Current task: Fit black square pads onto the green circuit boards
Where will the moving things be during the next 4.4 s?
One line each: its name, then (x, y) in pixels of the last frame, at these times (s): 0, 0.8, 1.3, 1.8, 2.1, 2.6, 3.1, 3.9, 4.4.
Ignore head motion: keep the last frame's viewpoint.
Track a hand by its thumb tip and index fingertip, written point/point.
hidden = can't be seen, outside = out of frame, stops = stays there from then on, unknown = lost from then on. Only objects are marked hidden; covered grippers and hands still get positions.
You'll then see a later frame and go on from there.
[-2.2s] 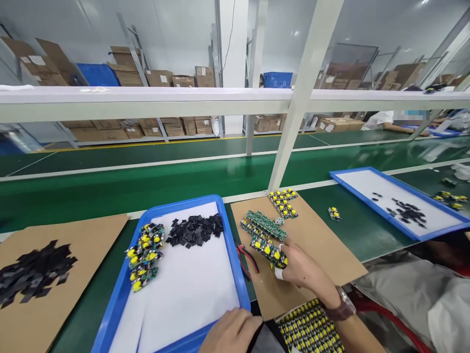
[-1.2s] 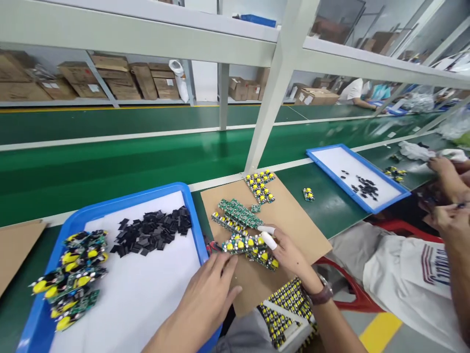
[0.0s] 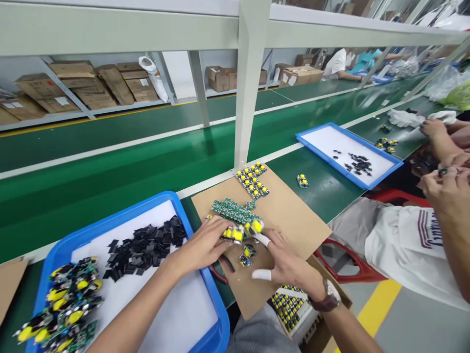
strip of green circuit boards with yellow parts: (237, 232) (153, 272) outside outside outside outside outside outside hidden
handful of small green circuit boards: (248, 255) (287, 261) outside outside outside outside outside outside outside
left hand: (229, 240)/(236, 232) (156, 284)/(160, 260) outside outside outside/(170, 348) outside outside outside/(172, 346) outside/(128, 350)
right hand: (254, 268)/(251, 235) (282, 258)/(282, 246) (198, 340)/(185, 332) (193, 337)/(176, 298) outside outside (193, 344)/(168, 347) outside (195, 344)/(175, 335)

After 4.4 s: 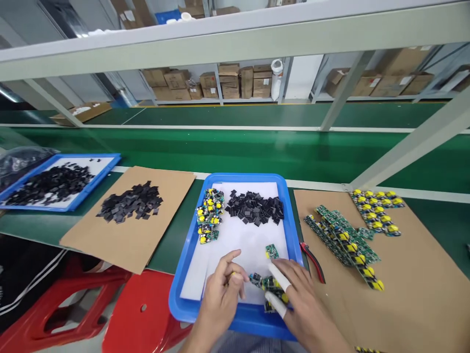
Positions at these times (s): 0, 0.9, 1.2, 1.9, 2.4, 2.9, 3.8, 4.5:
small green circuit board with yellow part: hidden hidden hidden hidden hidden (246, 299) (264, 263) (268, 270)
black square pad: hidden hidden hidden hidden hidden (259, 224) (267, 264) (277, 270)
left hand: (237, 269)/(239, 252) (236, 261)/(248, 261) (255, 274)/(259, 261) (250, 307)/(263, 273) (250, 307)/(262, 281) (257, 320)/(258, 299) (260, 267)/(264, 258) (255, 266)/(259, 256)
right hand: (279, 290)/(269, 270) (258, 301)/(248, 273) (277, 295)/(271, 259) (273, 302)/(269, 271) (264, 254)/(260, 248) (268, 230)/(263, 234) (270, 275)/(266, 261) (283, 278)/(277, 268)

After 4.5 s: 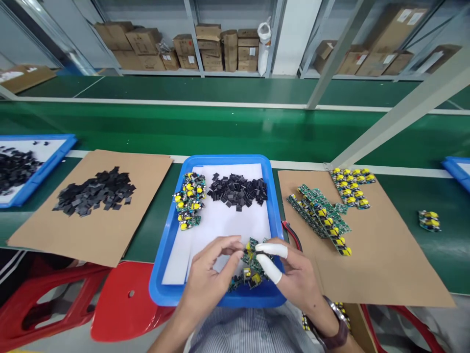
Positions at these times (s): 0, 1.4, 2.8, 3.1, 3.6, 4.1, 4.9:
small green circuit board with yellow part: (248, 254) (252, 250) (250, 260) (247, 256) (242, 260) (219, 253) hidden
black square pad: (256, 253) (259, 252) (251, 261) (251, 257) (243, 258) (221, 251) hidden
left hand: (235, 252)/(239, 242) (253, 266)/(254, 243) (250, 271)/(254, 250) (245, 265)/(245, 245) (242, 268)/(244, 248) (221, 257)/(224, 241) unknown
right hand: (262, 260)/(257, 252) (262, 260)/(260, 250) (257, 262)/(254, 268) (254, 268)/(250, 252) (249, 273)/(243, 266) (250, 272)/(243, 252) (243, 209)/(239, 211)

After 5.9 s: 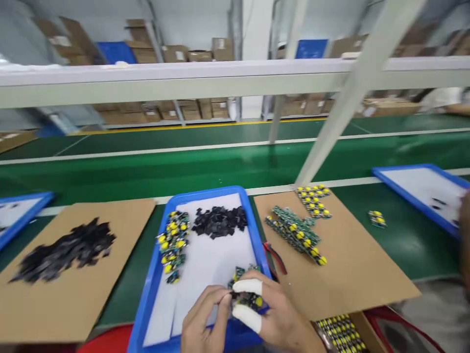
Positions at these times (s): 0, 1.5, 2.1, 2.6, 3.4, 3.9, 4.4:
left hand: (226, 306)/(230, 306) (238, 309)/(227, 282) (224, 303)/(228, 279) (236, 311)/(232, 284) (241, 314)/(238, 291) (238, 310)/(234, 284) (239, 315)/(235, 293)
right hand: (240, 310)/(231, 298) (245, 297)/(242, 287) (246, 300)/(243, 291) (246, 299)/(239, 293) (248, 309)/(239, 313) (239, 294)/(237, 290) (239, 300)/(239, 296)

